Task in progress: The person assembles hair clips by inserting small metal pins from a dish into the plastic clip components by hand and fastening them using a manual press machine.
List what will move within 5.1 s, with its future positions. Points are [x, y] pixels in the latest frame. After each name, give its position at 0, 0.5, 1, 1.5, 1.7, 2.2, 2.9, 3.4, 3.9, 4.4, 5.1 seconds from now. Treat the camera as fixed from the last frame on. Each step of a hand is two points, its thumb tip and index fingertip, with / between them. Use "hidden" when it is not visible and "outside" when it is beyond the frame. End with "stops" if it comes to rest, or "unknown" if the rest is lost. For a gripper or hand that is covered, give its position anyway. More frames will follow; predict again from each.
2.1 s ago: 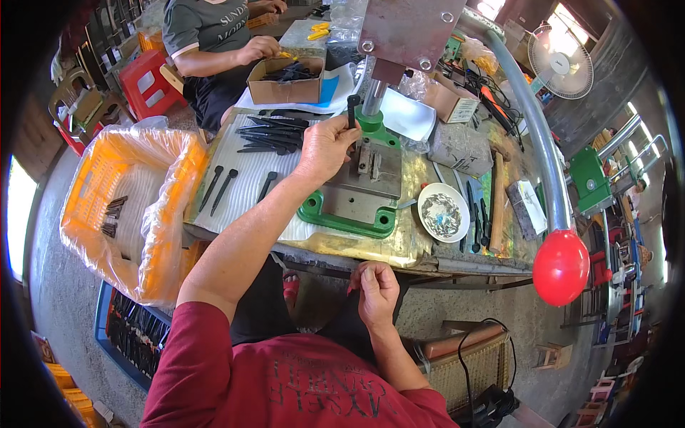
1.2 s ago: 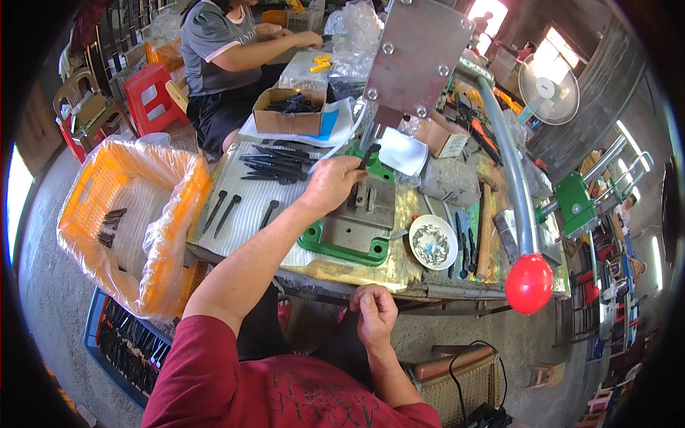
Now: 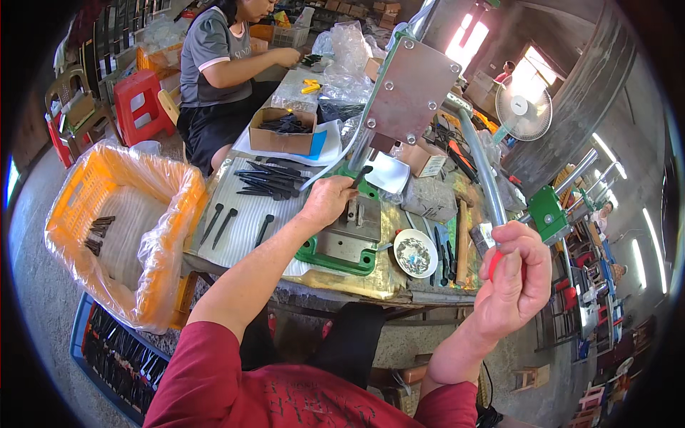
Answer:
black plastic hair clip: [358, 181] [358, 178] [358, 179] [357, 177] [358, 172] [321, 168] [293, 192] [257, 192] [272, 226] [270, 235] [270, 235]
steel press lever with red ball knob: [487, 184] [498, 179] [447, 182] [478, 185] [478, 184] [482, 185] [494, 181] stops
left hand: [354, 191]/[352, 187] [353, 189]/[352, 184] [354, 190]/[352, 185] [355, 187]/[351, 182] [355, 184]/[352, 178] [330, 171]/[331, 176] [296, 190]/[303, 190] [262, 206]/[257, 202] [274, 238]/[265, 232] [271, 192]/[272, 186] [282, 195]/[282, 190]
right hand: [513, 254]/[509, 242] [533, 236]/[517, 240] [406, 257]/[414, 260] [483, 257]/[477, 255] [481, 256]/[475, 255] [481, 281]/[488, 250] [434, 288]/[442, 268] unknown

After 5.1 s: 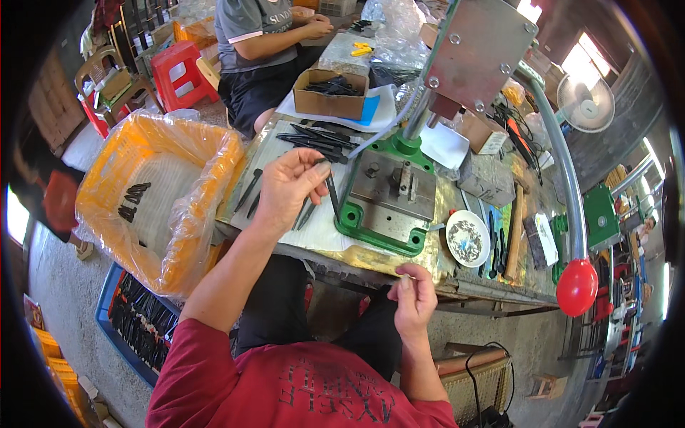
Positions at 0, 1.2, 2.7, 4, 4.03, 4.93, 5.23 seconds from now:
black plastic hair clip: [331, 190] [365, 248] [354, 246] [401, 246] [401, 246] [383, 234] [382, 232]
left hand: [326, 165]/[326, 160] [372, 253]/[376, 252] [361, 252]/[361, 248] [399, 256]/[399, 254] [397, 255]/[399, 253] [392, 247]/[387, 244] [390, 246]/[386, 244]
right hand: [405, 277]/[403, 267] [398, 274]/[392, 275] [468, 239]/[468, 236] [408, 258]/[411, 264] [408, 257]/[410, 264] [403, 251]/[400, 256] [401, 251]/[399, 256]

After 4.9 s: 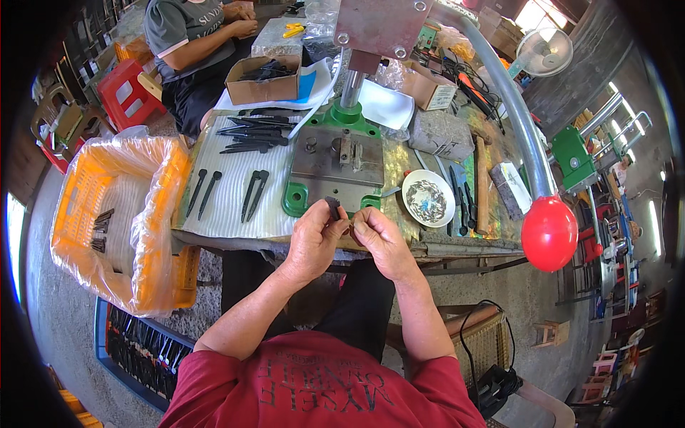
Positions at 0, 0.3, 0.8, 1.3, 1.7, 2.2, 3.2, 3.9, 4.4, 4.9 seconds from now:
black plastic hair clip: [334, 210] [333, 208] [318, 210] [316, 210] [320, 211] [316, 205] [325, 116] stops
small metal pin: [352, 221] [351, 222] [350, 229] [345, 236] hidden hidden hidden hidden hidden hidden
left hand: [346, 221]/[340, 219] [344, 221]/[339, 220] [321, 205]/[326, 206] [318, 208]/[324, 208] [326, 211]/[328, 210] [325, 208]/[328, 206] [335, 123]/[334, 120] stops
right hand: [357, 223]/[356, 229] [355, 224]/[355, 229] [356, 234]/[354, 238] [351, 236]/[349, 241] [351, 236]/[350, 241] [353, 230]/[352, 235] [372, 237]/[365, 239] stops

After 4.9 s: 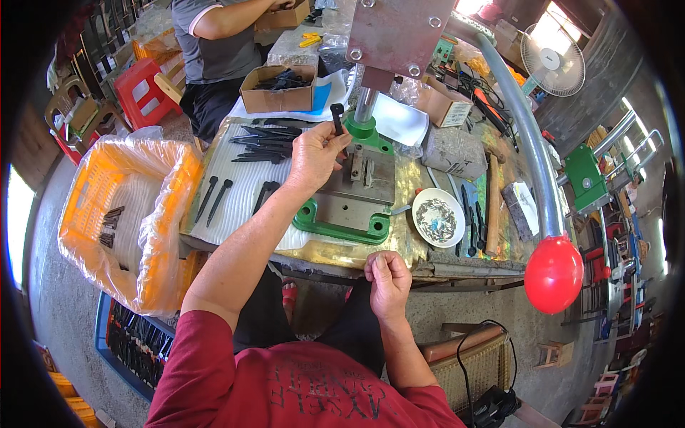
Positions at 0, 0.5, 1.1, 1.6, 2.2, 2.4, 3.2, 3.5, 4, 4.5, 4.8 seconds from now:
black plastic hair clip: [339, 127] [341, 128] [359, 135] [361, 136] [363, 135] [364, 134] [363, 136] [361, 136] [339, 125] [307, 126] [293, 140]
steel press lever with red ball knob: [533, 146] [533, 146] [533, 146] [533, 146] [526, 126] [529, 125] [469, 130] [497, 131] [521, 136] [527, 138] [527, 138]
left hand: [350, 136]/[346, 135] [350, 138]/[348, 136] [357, 145]/[357, 139] [358, 144]/[358, 139] [363, 145]/[361, 139] [363, 144]/[360, 138] [362, 148]/[356, 142] [362, 146]/[357, 140] [350, 132]/[349, 136] [319, 130]/[324, 137] [300, 141]/[305, 148]
right hand: [380, 259]/[373, 261] [380, 259]/[374, 261] [380, 257]/[374, 260] [507, 267]/[506, 241] [545, 274]/[565, 225] [572, 248]/[565, 227] [424, 230]/[428, 236] [477, 257]/[475, 251] [536, 266]/[523, 236] [547, 304]/[575, 217] [546, 305]/[570, 257]

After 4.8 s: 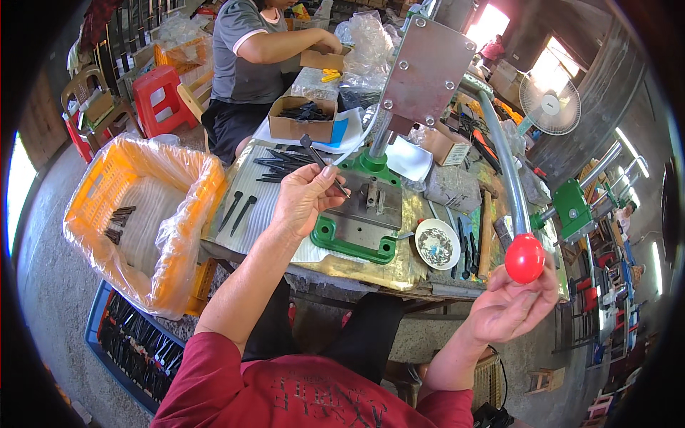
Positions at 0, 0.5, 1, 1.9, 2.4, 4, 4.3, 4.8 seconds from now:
black plastic hair clip: [324, 167] [310, 186] [305, 191] [229, 189] [205, 233] [243, 244] [262, 245] [274, 247]
black plastic hair clip: [242, 215] [242, 215] [242, 215] [242, 215] [242, 215] [262, 237] [270, 244] [282, 246]
left hand: [331, 168]/[333, 174] [318, 190]/[322, 191] [318, 197]/[320, 196] [241, 194]/[243, 194] [213, 235]/[216, 234] [251, 253]/[252, 237] [270, 259]/[271, 239] [283, 264]/[285, 249]
right hand: [529, 295]/[545, 259] [431, 282]/[427, 271] [408, 284]/[401, 277] [372, 274]/[369, 271] [288, 212]/[293, 211] [267, 232]/[271, 242] [276, 245]/[279, 252] [286, 251]/[290, 259]

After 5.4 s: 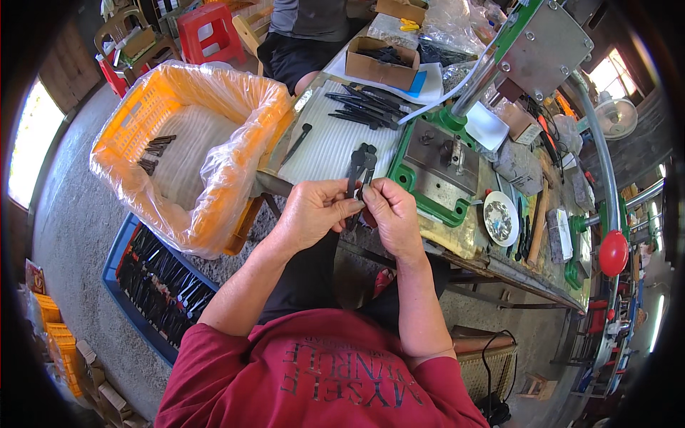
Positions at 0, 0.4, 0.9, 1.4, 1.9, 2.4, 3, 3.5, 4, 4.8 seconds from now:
black plastic hair clip: [352, 184] [359, 177] [361, 173] [363, 172] [370, 168] [373, 164] [277, 166] [278, 173] [305, 147] [445, 123]
black plastic hair clip: [365, 184] [372, 175] [375, 170] [374, 170] [379, 163] [382, 160] [326, 144] [310, 143] [322, 136] [322, 136]
left hand: [360, 204]/[364, 190] [368, 198]/[371, 185] [372, 193]/[374, 181] [374, 191]/[378, 180] [377, 183]/[381, 174] [380, 178]/[384, 169] [287, 174]/[286, 159] [288, 181]/[288, 169] [319, 154]/[319, 147] [450, 134]/[450, 130]
right hand: [366, 190]/[367, 200] [373, 181]/[371, 192] [376, 175]/[373, 186] [377, 171]/[373, 183] [381, 164]/[375, 174] [385, 159]/[378, 169] [331, 138]/[332, 151] [320, 134]/[326, 139] [320, 149]/[330, 152] [411, 220]/[411, 223]

